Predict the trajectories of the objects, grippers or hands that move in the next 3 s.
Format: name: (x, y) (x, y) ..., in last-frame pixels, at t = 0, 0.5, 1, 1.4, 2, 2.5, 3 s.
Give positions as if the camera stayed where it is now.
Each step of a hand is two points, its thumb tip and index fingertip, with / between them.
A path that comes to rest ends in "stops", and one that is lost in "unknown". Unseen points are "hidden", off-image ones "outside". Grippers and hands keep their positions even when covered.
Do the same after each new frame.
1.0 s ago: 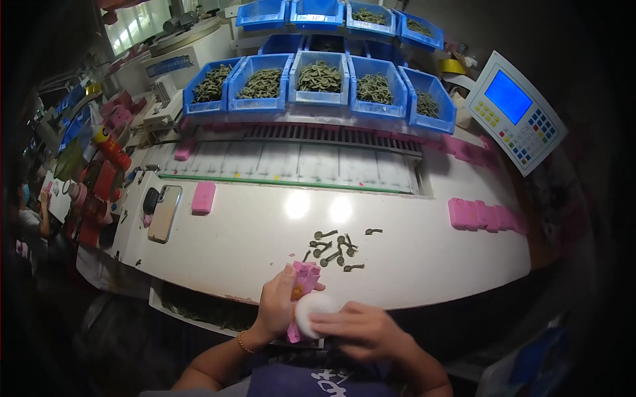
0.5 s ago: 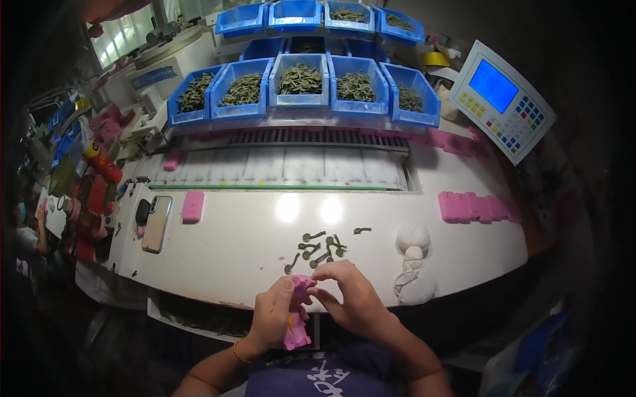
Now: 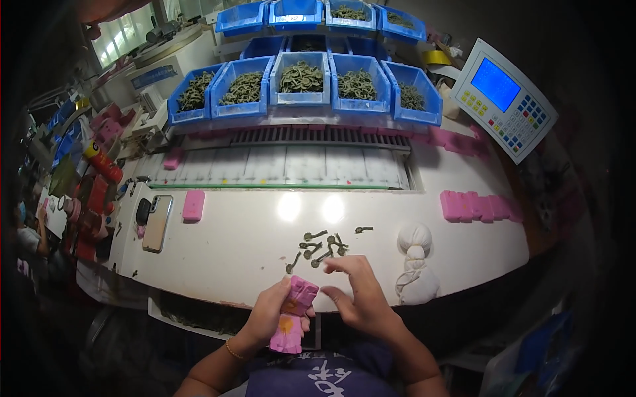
pink rubber mold: (294, 314) (290, 319) (298, 301) (304, 297) (192, 221) (173, 161) (173, 161)
left hand: (285, 278)/(309, 292) (289, 281)/(311, 299) (275, 281)/(302, 293) (293, 299)/(287, 288) (199, 223)/(188, 210) (177, 191)/(165, 183) (173, 241)/(162, 224)
right hand: (329, 289)/(327, 266) (315, 300)/(306, 284) (303, 315)/(302, 286) (311, 306)/(311, 292) (357, 288)/(345, 284) stops

